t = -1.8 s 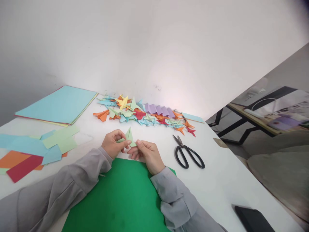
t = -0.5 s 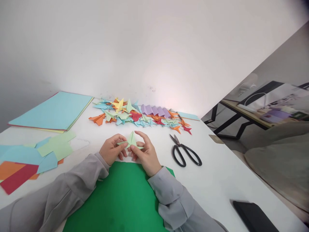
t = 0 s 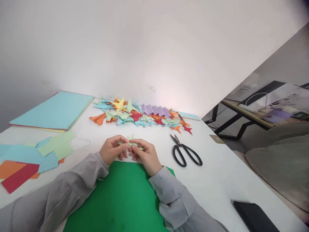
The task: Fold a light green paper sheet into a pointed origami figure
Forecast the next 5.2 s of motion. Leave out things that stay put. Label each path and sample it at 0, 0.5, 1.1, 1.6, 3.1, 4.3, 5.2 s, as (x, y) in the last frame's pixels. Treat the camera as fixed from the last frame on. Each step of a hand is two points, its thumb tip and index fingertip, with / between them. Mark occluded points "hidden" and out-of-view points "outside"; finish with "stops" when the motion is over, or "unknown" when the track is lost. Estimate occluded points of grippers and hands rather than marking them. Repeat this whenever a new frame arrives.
light green origami figure: (132, 141) (132, 141) (135, 143) stops
left hand: (131, 144)/(128, 144) (132, 148)/(125, 139) (132, 147)/(128, 144) (131, 144)/(131, 146) (134, 149)/(131, 149) (133, 145)/(127, 151) (134, 148)/(127, 149)
right hand: (131, 146)/(129, 142) (130, 146)/(134, 131) (131, 145)/(131, 148) stops

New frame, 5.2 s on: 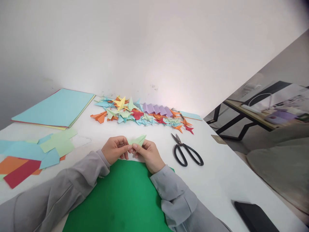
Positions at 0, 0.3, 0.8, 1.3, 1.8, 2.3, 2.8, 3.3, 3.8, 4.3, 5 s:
light green origami figure: (138, 142) (139, 143) (139, 144) (139, 144) (133, 139) (133, 141) (130, 136) (131, 137) (131, 138) (131, 142) (132, 142)
left hand: (135, 146)/(128, 148) (136, 149)/(129, 150) (133, 143)/(128, 148) (131, 138)/(129, 149) (126, 134)/(123, 141) (134, 146)/(128, 144) (129, 137)/(127, 132) (129, 138)/(128, 135) (129, 138)/(127, 136) (132, 144)/(131, 142) (130, 142)/(131, 142)
right hand: (132, 144)/(132, 148) (132, 144)/(132, 149) (130, 145)/(130, 147) (131, 145)/(132, 147) (133, 142)/(133, 148) (129, 147)/(133, 151) (134, 142)/(136, 137) (138, 140)/(136, 138) (144, 135)/(140, 135) (132, 144)/(134, 142) (132, 144)/(135, 148)

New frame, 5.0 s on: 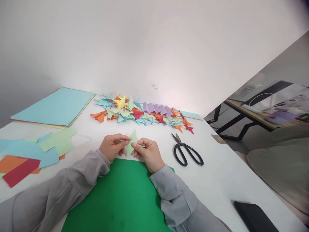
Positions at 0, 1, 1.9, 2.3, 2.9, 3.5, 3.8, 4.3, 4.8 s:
light green origami figure: (132, 142) (132, 139) (131, 145) (129, 147) (133, 141) (136, 143) (135, 140) (138, 138) (129, 134)
left hand: (130, 142)/(131, 141) (132, 139)/(125, 128) (131, 141)/(129, 134) (124, 134)/(125, 129) (139, 148)/(131, 143) (137, 143)/(128, 138) (138, 138)/(130, 136) (142, 141)/(137, 141) (133, 133)/(127, 135)
right hand: (132, 143)/(135, 147) (135, 139)/(135, 146) (131, 145)/(135, 148) (130, 147)/(136, 150) (135, 143)/(139, 148) (137, 148)/(139, 152) (134, 147)/(135, 155) (139, 144)/(142, 150) (164, 142)/(162, 141)

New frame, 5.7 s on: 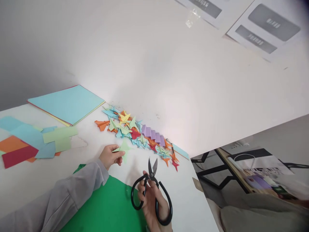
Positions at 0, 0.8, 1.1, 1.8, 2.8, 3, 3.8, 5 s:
light green origami figure: (124, 150) (123, 146) (142, 135) (150, 127) stops
black scissors: (152, 188) (137, 185) (144, 178) (162, 185) stops
left hand: (129, 154)/(120, 154) (128, 153)/(121, 150) (147, 142)/(139, 137) (154, 135)/(146, 132) (157, 137)/(146, 134) stops
right hand: (153, 184)/(147, 176) (143, 178)/(130, 167) (148, 170)/(137, 155) (163, 178)/(143, 157) (160, 180)/(140, 162) (160, 179)/(140, 162) (161, 180)/(141, 162) (157, 180)/(140, 162)

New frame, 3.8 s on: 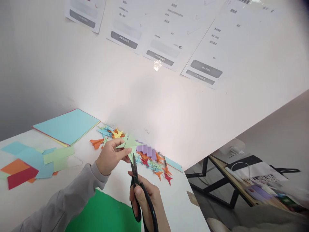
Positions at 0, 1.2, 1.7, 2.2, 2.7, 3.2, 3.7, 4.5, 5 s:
right hand: (136, 182)/(126, 173) (134, 183)/(127, 173) (133, 182)/(127, 173) (133, 184)/(126, 174) stops

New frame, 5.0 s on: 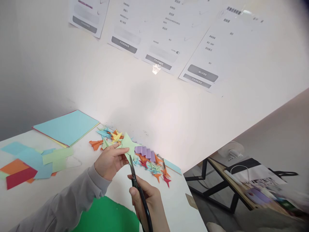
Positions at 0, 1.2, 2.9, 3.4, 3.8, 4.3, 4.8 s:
light green origami figure: (128, 145) (128, 146) (128, 147) (120, 156) (111, 163) (115, 181) (116, 180)
black scissors: (138, 190) (139, 191) (139, 195) (130, 211) (148, 204) (149, 208) (151, 223)
left hand: (131, 149)/(130, 147) (130, 149)/(129, 147) (131, 150)/(130, 147) (123, 160)/(119, 157) (112, 166)/(109, 163) (116, 185)/(111, 183) (117, 184)/(111, 186)
right hand: (130, 185)/(125, 179) (131, 184)/(125, 182) (130, 187)/(125, 187) (118, 198)/(117, 196) (145, 201)/(148, 193) (152, 212)/(151, 208) (113, 191)/(112, 198)

